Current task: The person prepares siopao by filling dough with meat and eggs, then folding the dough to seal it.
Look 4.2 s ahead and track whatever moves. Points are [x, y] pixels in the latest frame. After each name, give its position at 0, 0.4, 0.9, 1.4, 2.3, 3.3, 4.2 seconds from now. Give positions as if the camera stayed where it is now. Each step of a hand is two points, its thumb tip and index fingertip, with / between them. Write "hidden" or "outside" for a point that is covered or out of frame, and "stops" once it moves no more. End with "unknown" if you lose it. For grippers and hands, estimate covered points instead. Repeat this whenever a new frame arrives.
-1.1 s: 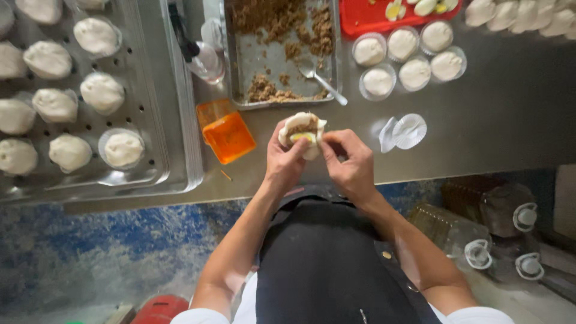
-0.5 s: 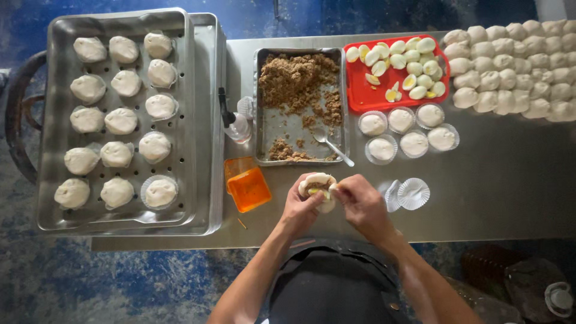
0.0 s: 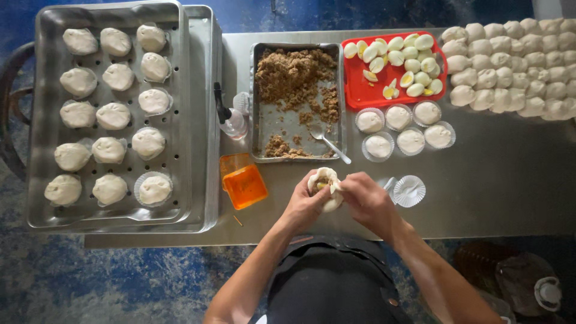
left hand: [329, 186]/[331, 174] [325, 191]/[331, 178] [331, 200]/[335, 186] [319, 201]/[313, 173] [316, 191]/[316, 177] [313, 194]/[325, 187] [316, 186]/[325, 184]
right hand: [340, 191]/[342, 180] [337, 194]/[337, 186] [333, 200]/[333, 193] [332, 204]/[330, 195] [327, 197]/[330, 186] [331, 203]/[332, 189] [330, 203]/[332, 196]

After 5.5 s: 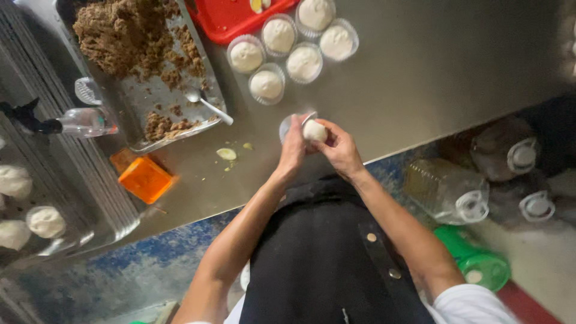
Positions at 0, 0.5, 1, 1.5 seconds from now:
filled siopao bun: [314, 131] [398, 6] outside outside
white paper liner: [309, 123] [400, 5] outside outside
raw dough piece: hidden outside outside [510, 28]
left hand: [293, 119]/[312, 120] [319, 129]/[305, 120] [288, 143]/[283, 134] [325, 101]/[339, 98]
right hand: [314, 142]/[314, 123] [376, 40]/[405, 5] outside [513, 54]/[501, 52]

